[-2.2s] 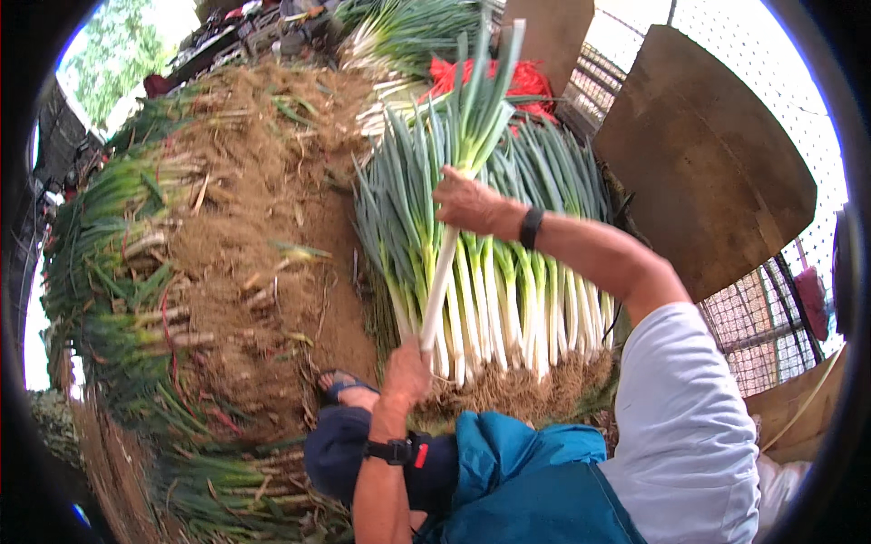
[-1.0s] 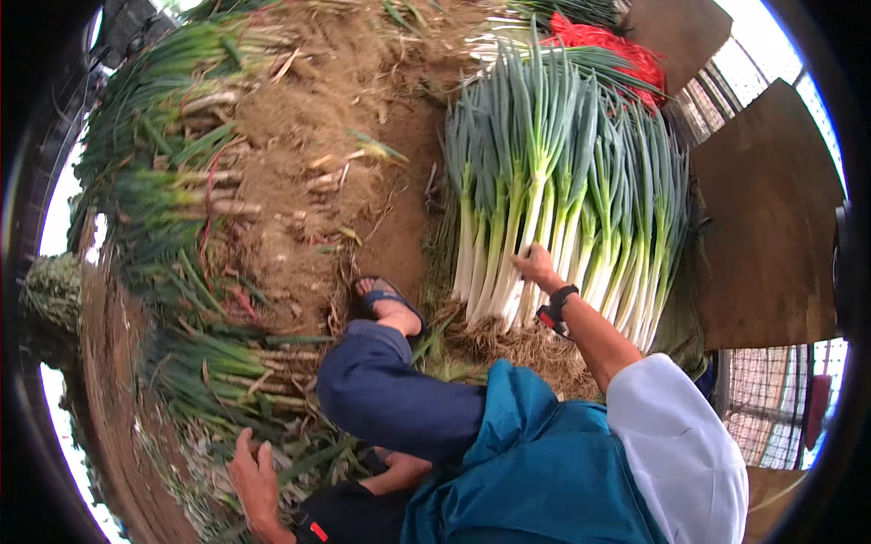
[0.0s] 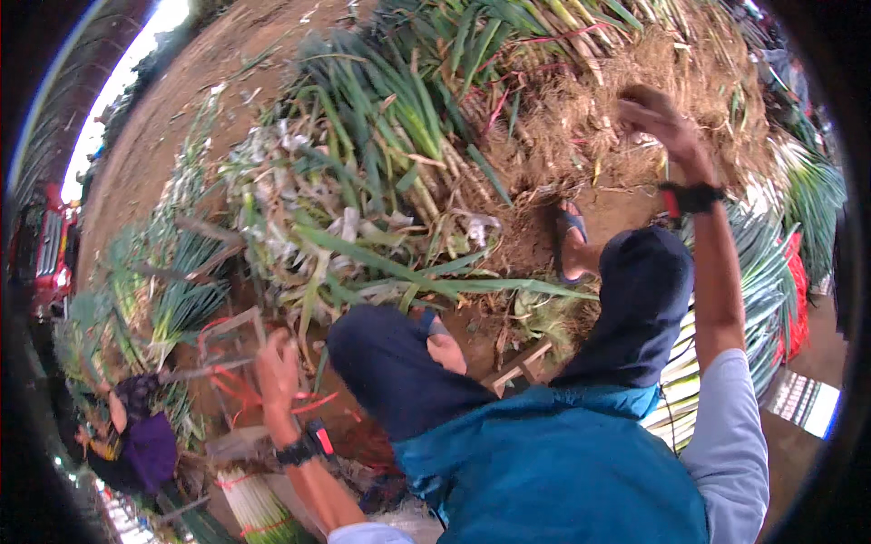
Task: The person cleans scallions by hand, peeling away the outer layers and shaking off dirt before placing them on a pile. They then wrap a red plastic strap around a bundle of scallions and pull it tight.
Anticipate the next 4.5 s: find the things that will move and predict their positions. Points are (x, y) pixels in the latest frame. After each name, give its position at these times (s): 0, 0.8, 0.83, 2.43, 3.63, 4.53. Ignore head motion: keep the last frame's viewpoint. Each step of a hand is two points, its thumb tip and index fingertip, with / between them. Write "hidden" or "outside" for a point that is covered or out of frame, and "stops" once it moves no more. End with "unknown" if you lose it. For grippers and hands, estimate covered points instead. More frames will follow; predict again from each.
bunch of loose scallion leaves: (408, 279) (378, 261) (376, 260) (310, 238) hidden hidden
left hand: (294, 348)/(290, 337) (383, 392)/(386, 394) (378, 386)/(381, 388) (378, 305)/(374, 301) (374, 128)/(376, 118) (314, 197)/(326, 193)
right hand: (614, 114)/(615, 113) (480, 283)/(479, 275) (476, 281)/(477, 274) (346, 300)/(352, 299) (487, 222)/(483, 226) (384, 181)/(396, 171)

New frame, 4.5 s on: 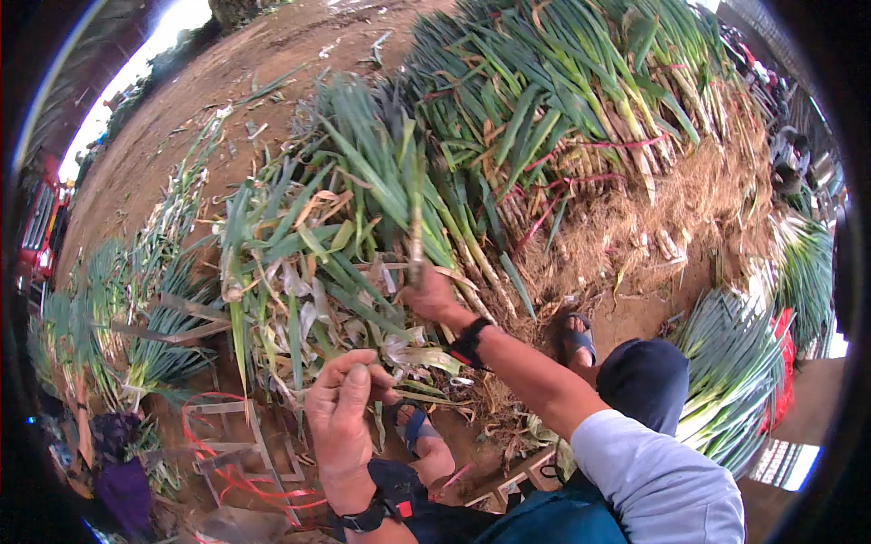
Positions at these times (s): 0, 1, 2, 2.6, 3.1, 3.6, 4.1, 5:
slender scallion with spreading leaves: (415, 224) (391, 299) (424, 305) (527, 304) (571, 276) (654, 262) (605, 278) (506, 311)
left hand: (354, 367)/(366, 356) (437, 314)/(433, 301) (434, 356)/(437, 346) (519, 360)/(508, 336) (499, 332)/(496, 329) (375, 253)/(321, 222) (564, 331)/(563, 318) (395, 343)/(425, 301)
right hand: (406, 290)/(419, 276) (503, 438)/(501, 415) (595, 296)/(586, 302) (531, 314)/(522, 282) (572, 310)/(560, 296) (671, 242)/(651, 222) (616, 278)/(601, 259) (543, 320)/(518, 298)

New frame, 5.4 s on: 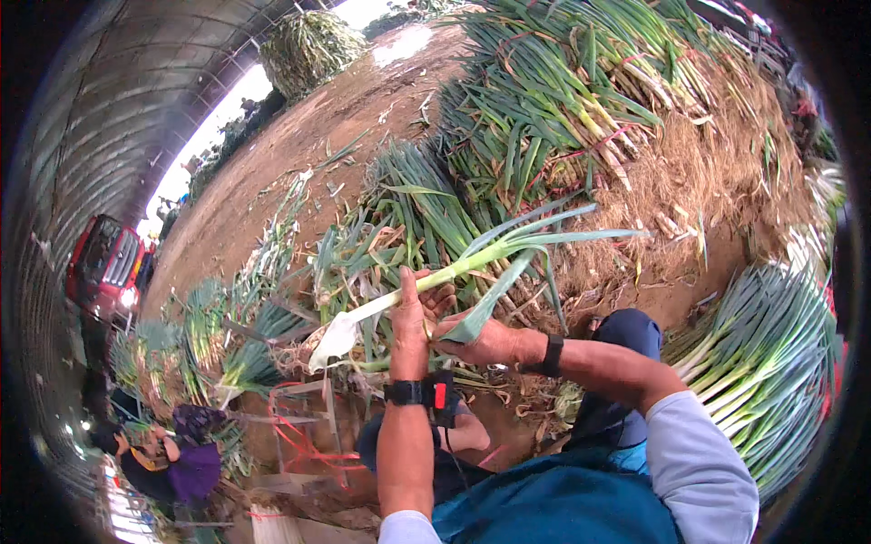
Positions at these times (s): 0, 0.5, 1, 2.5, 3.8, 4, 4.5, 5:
slender scallion with spreading leaves: (449, 272) (435, 287) (398, 298) (451, 268) (487, 260) (474, 243) (444, 265) (456, 275)
left hand: (404, 271)/(427, 275) (419, 268)/(449, 271) (344, 282)/(387, 285) (439, 287)/(411, 264) (348, 326)/(344, 327) (400, 311)/(396, 307) (442, 262)/(441, 267) (470, 288)/(467, 275)
right hand: (448, 344)/(441, 338) (532, 305)/(525, 293) (435, 194)/(424, 152) (467, 281)/(462, 271) (482, 270)/(477, 258) (481, 259)/(479, 250) (471, 288)/(465, 266) (486, 309)/(480, 306)

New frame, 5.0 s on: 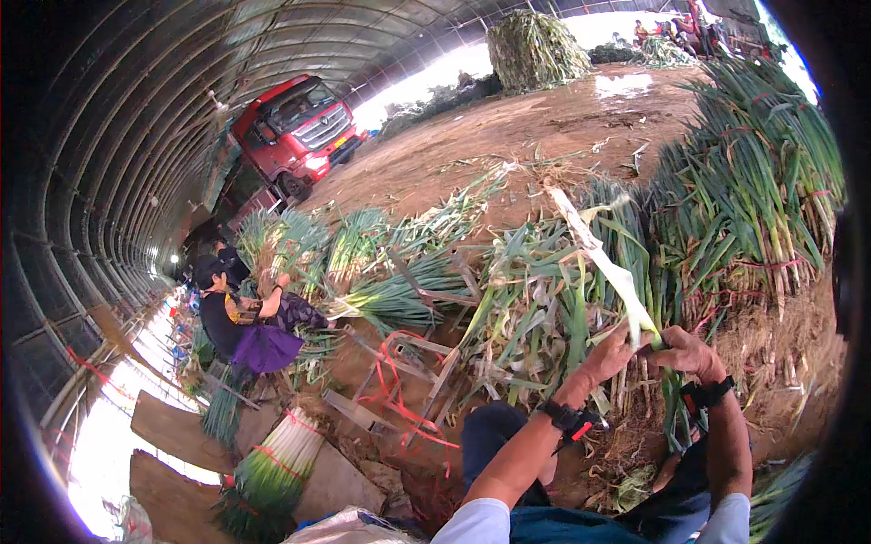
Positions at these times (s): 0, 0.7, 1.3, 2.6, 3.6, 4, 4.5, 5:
slender scallion with spreading leaves: (642, 320) (646, 300) (632, 335) (648, 349) (671, 336) (670, 348) (709, 354) (698, 349)
left hand: (649, 336)/(649, 325) (583, 345)/(577, 343) (615, 345)/(616, 344) (575, 327)/(585, 338) (569, 354)/(576, 353) (628, 342)/(625, 330) (482, 226)/(500, 233) (616, 339)/(619, 338)
right hand: (650, 361)/(645, 356) (663, 309)/(664, 300) (645, 360)/(641, 351) (637, 356)/(644, 346) (671, 336)/(671, 334) (660, 345)/(660, 345) (707, 355)/(706, 354) (696, 351)/(695, 353)

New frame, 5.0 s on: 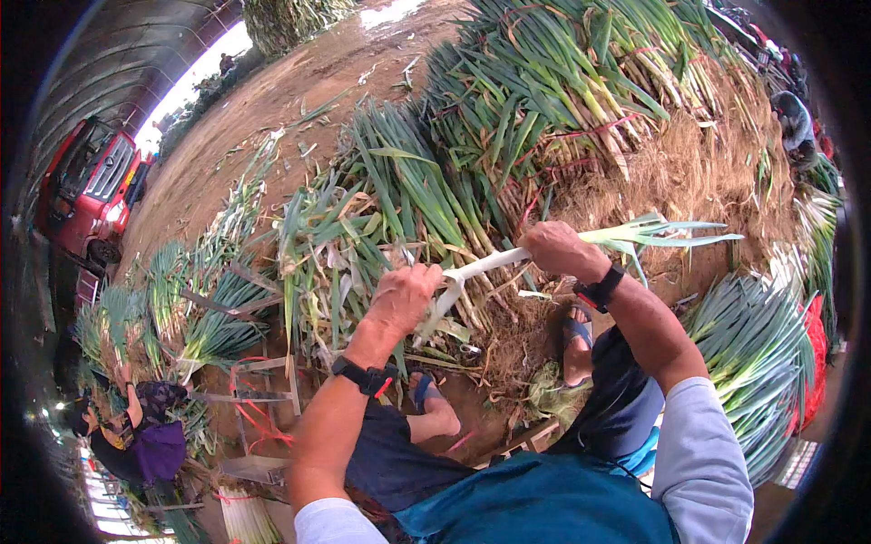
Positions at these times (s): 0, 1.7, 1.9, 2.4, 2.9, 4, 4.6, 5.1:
slender scallion with spreading leaves: (538, 250) (554, 230) (519, 234) (528, 262) (459, 278) hidden hidden hidden
left hand: (429, 283)/(432, 280) (391, 281)/(365, 261) (486, 264)/(460, 222) (224, 208)/(234, 193) (391, 254)/(396, 255) (475, 298)/(469, 270) (522, 304)/(516, 277) (334, 353)/(320, 331)
right hand: (536, 250)/(535, 252) (545, 245)/(547, 245) (512, 265)/(522, 264) (528, 281)/(541, 280) (459, 278)/(459, 270) unknown

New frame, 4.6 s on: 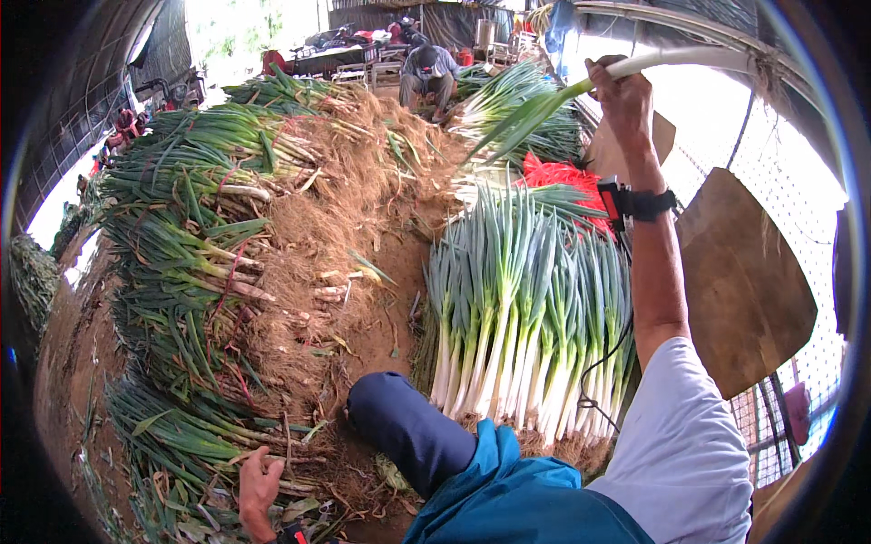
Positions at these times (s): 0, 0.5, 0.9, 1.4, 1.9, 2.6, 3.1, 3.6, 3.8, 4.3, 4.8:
thick scallion with dirty outer skin: hidden hidden hidden (238, 419) (223, 445) (198, 421) (159, 410) (137, 478) (173, 514) (200, 537) (198, 539)
left hand: (279, 464)/(263, 449) outside outside (342, 491)/(329, 484) (354, 505)/(345, 504) (366, 496)/(350, 488) (321, 464)/(315, 461) (199, 510)/(199, 478) (214, 512)/(222, 512) outside/(251, 542) outside
right hand: (589, 64)/(594, 65) (406, 190)/(406, 190) (238, 293)/(250, 290) (293, 421)/(294, 413) (262, 465)/(267, 462) (262, 428)/(251, 427) (206, 393)/(205, 397) (289, 492)/(247, 481) (308, 539)/(278, 524) (197, 540)/(194, 528) (270, 493)/(264, 499)

